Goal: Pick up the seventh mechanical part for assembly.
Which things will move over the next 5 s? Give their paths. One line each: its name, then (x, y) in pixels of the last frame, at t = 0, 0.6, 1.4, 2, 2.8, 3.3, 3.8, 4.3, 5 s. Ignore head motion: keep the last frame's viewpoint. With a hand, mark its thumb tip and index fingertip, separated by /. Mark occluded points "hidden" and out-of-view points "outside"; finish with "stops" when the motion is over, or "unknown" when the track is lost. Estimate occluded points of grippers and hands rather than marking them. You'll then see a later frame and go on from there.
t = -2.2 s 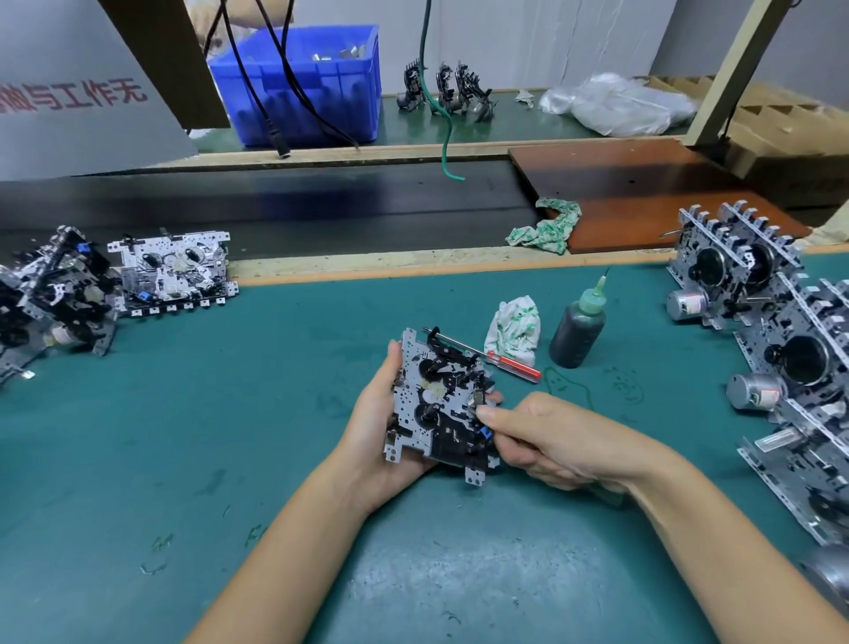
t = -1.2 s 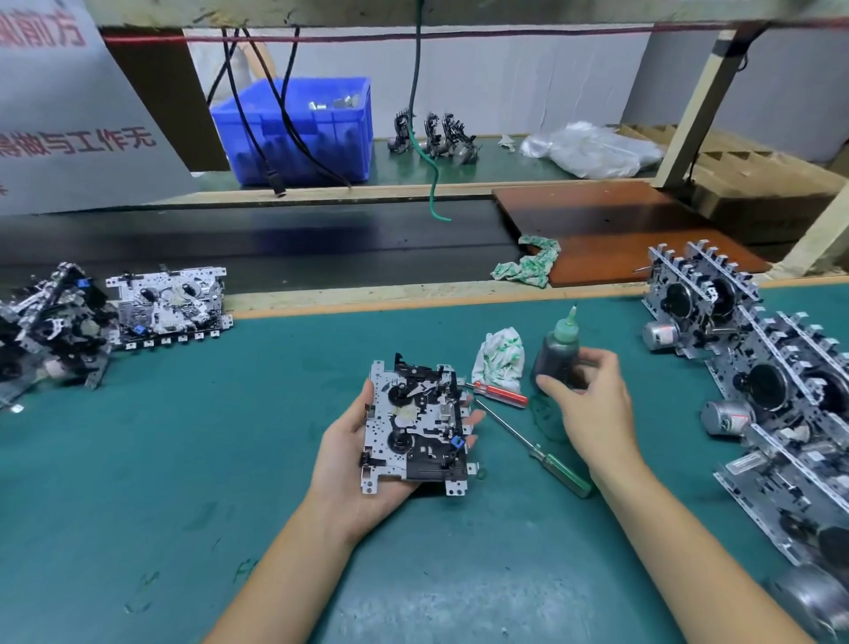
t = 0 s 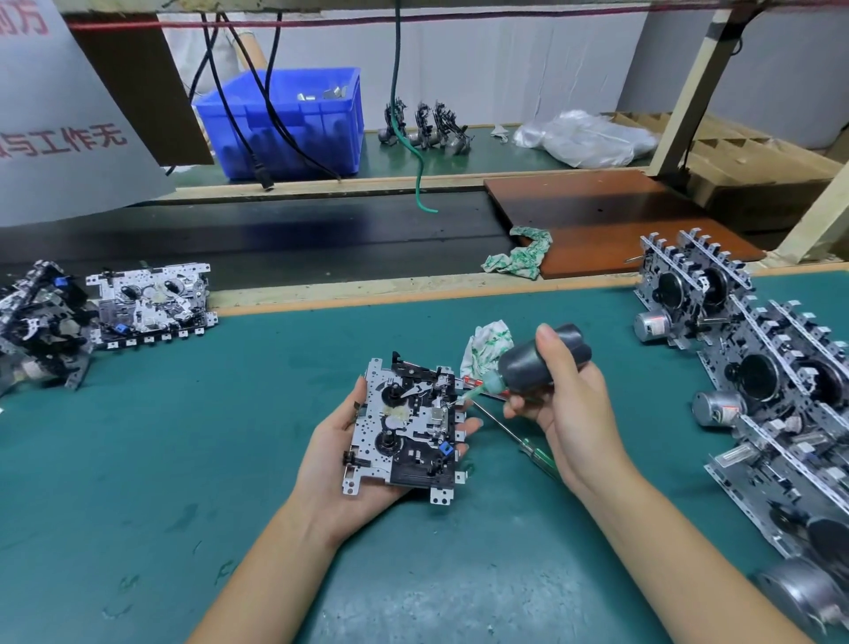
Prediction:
metal cassette mechanism: (406, 429) (405, 429) (408, 428) (412, 433) (446, 481) (444, 480) (446, 479) (452, 488) (449, 487)
dark squeeze bottle with green nozzle: (537, 363) (535, 366) (551, 342) (544, 359) stops
left hand: (382, 374)/(455, 390) (381, 375)/(452, 391) (348, 368)/(444, 391) (345, 363)/(457, 400) (436, 564)/(351, 538) (440, 546)/(357, 560) (448, 577)/(358, 557) (442, 592)/(368, 566) (449, 549)/(355, 567)
right hand: (536, 326)/(527, 348) (530, 331)/(525, 354) (528, 350)/(552, 328) (574, 343)/(589, 350) (485, 530)/(530, 494) (477, 547)/(532, 516) (477, 531)/(534, 522) (489, 525)/(543, 516) (476, 550)/(538, 525)

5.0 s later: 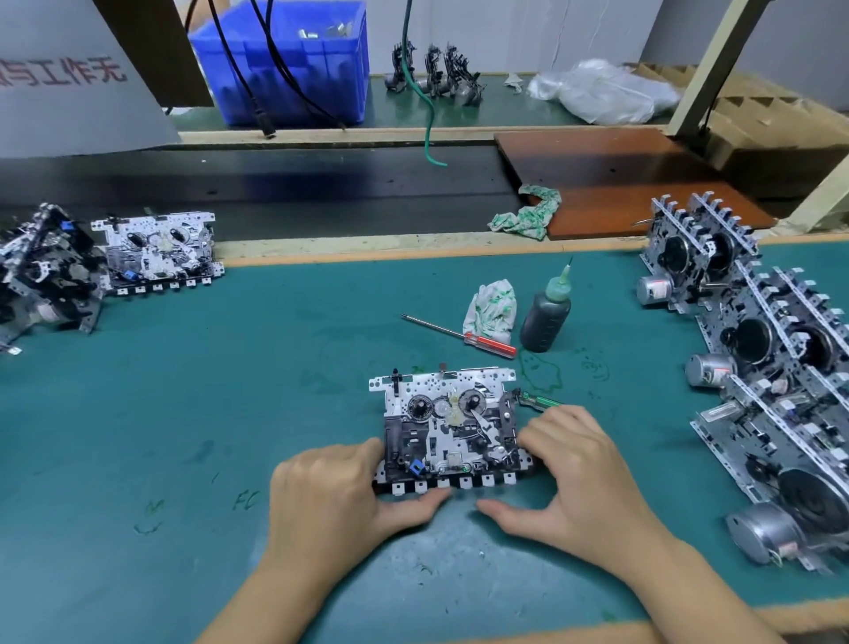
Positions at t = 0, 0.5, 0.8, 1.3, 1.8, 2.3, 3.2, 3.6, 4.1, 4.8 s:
metal cassette mechanism: (450, 432) (454, 437) (451, 438) (452, 443) (450, 441) (447, 443) (452, 439) (416, 451) (412, 455) (425, 456)
left hand: (448, 485)/(362, 498) (461, 533)/(387, 509) (455, 504)/(385, 500) (441, 526)/(376, 511) (428, 503)/(354, 514) (441, 503)/(361, 514) (432, 509)/(368, 511) (343, 388)/(310, 480) (360, 394)/(346, 381) (425, 414)/(442, 413)
right hand: (473, 487)/(531, 468) (478, 487)/(537, 468) (483, 479)/(537, 473) (482, 486)/(540, 473) (485, 485)/(537, 472) (476, 503)/(539, 482) (479, 481)/(535, 478) (460, 393)/(481, 484) (437, 447)/(505, 458) (425, 468)/(427, 423)

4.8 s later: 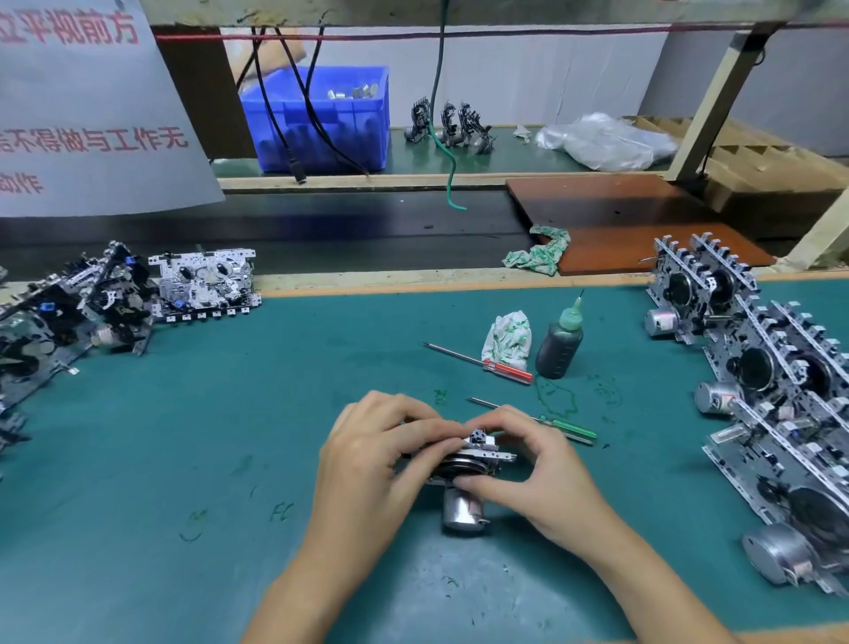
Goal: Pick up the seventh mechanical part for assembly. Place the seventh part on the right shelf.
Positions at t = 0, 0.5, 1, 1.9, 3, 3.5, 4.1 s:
metal cassette mechanism: (454, 467) (455, 470) (458, 470) (459, 476) outside outside outside
left hand: (456, 427)/(469, 427) (461, 429)/(476, 429) (460, 427)/(476, 427) (459, 431)/(475, 428) (780, 276)/(784, 273) outside outside
right hand: (452, 480)/(454, 438) (474, 483)/(477, 435) (484, 498)/(482, 459) (451, 479)/(456, 442) (790, 305)/outside outside outside

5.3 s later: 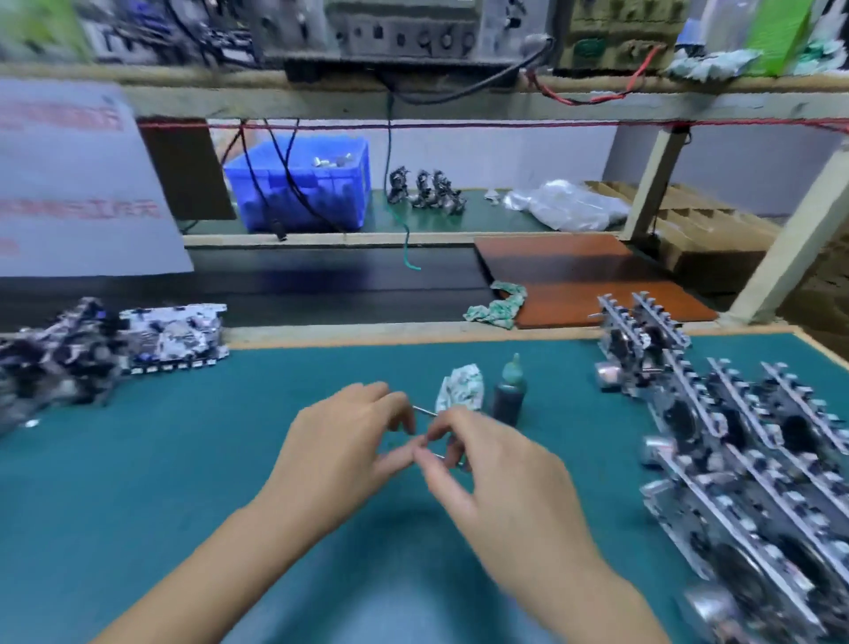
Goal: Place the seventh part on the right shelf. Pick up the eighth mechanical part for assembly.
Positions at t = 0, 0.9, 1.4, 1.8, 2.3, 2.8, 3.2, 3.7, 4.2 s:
metal cassette mechanism: hidden outside (196, 453) (401, 478) (403, 486) (405, 486) (406, 482) (427, 439) (416, 444)
dark squeeze bottle with green nozzle: (508, 396) (508, 396) (508, 396) (508, 396) (508, 396) (508, 396) (508, 396) (486, 339) (495, 358)
green-handled screwdriver: (499, 477) (499, 477) (499, 477) (499, 477) (486, 474) (486, 471) (481, 464) stops
left hand: (433, 438)/(414, 430) outside (165, 501)/(165, 453) (370, 526)/(375, 497) (395, 567)/(389, 420) (400, 571)/(389, 424) (402, 567)/(392, 425) (403, 411)/(400, 403) (399, 414)/(408, 402)
right hand: (406, 448)/(419, 431) outside (259, 438)/(233, 431) (439, 498)/(433, 511) (484, 467)/(481, 470) (491, 467)/(491, 463) (499, 417)/(541, 375) (492, 323)/(494, 323) (510, 332)/(484, 345)

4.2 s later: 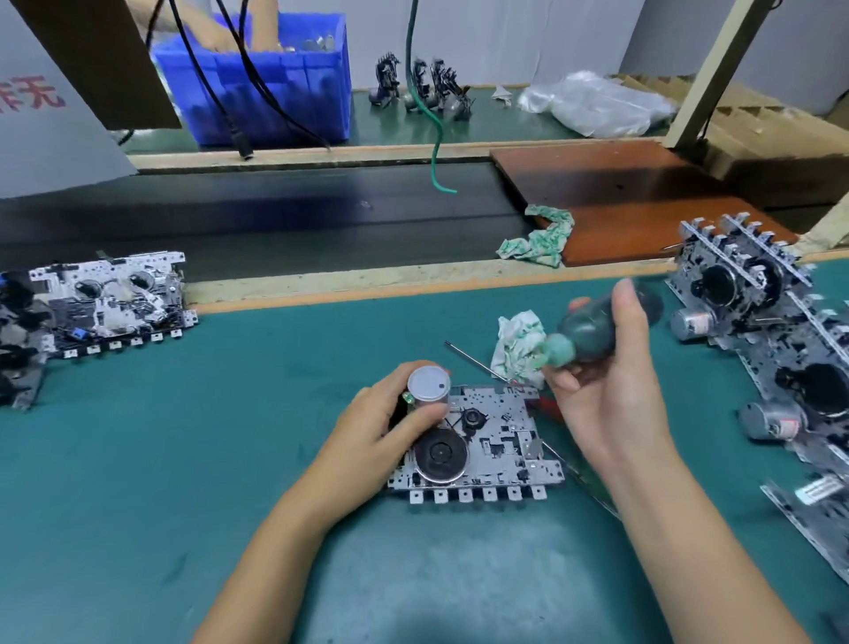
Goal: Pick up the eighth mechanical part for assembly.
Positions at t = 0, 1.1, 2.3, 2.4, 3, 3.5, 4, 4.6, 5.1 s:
metal cassette mechanism: (475, 442) (477, 463) (438, 432) (438, 432) (452, 414) (394, 405) (393, 408) (391, 411) (414, 405)
dark squeeze bottle with green nozzle: (600, 327) (528, 350) (497, 384) (497, 386) (665, 317) (514, 382) (510, 379) (509, 381) (593, 310)
left hand: (448, 404)/(455, 383) (450, 415)/(466, 395) (449, 412)/(445, 381) (451, 413)/(446, 381) (411, 377)/(415, 357) (416, 403)/(376, 409) (411, 401)/(356, 403) (421, 404)/(401, 398) (380, 369)/(398, 354)
right hand: (620, 286)/(578, 307) (500, 323)/(500, 346) (473, 359)/(472, 381) (474, 362)/(474, 382) (705, 281)/(639, 299) (511, 343)/(478, 367) (501, 331)/(472, 363) (493, 336)/(480, 365) (577, 292)/(624, 297)

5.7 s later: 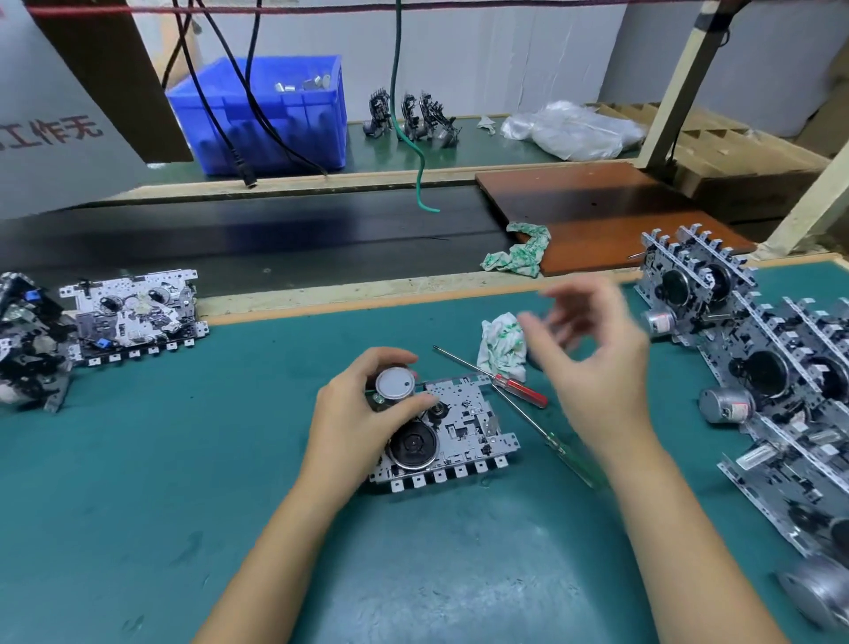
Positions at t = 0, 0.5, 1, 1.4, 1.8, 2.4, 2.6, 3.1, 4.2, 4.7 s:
metal cassette mechanism: (442, 429) (427, 433) (435, 419) (424, 400) (412, 405) (407, 412) (411, 417) (414, 418) (420, 418) (422, 420)
green-handled screwdriver: (554, 444) (554, 444) (554, 444) (540, 426) (525, 409) (505, 385) (483, 420) (538, 469) (550, 483) (555, 485)
left hand: (437, 399)/(421, 365) (424, 405)/(427, 373) (333, 344)/(456, 405) (378, 343)/(467, 367) (395, 353)/(455, 367) (364, 350)/(448, 381) (370, 353)/(445, 383) (379, 354)/(452, 383) (381, 354)/(449, 386) (389, 351)/(452, 384)
right hand: (513, 318)/(538, 293) (449, 497)/(426, 372) (456, 496)/(400, 449) (453, 386)/(457, 450) (488, 383)/(506, 379) (490, 391)/(490, 408) (461, 406)/(469, 445) (456, 417)/(487, 462) (449, 413)/(510, 460) (449, 419)/(516, 462)

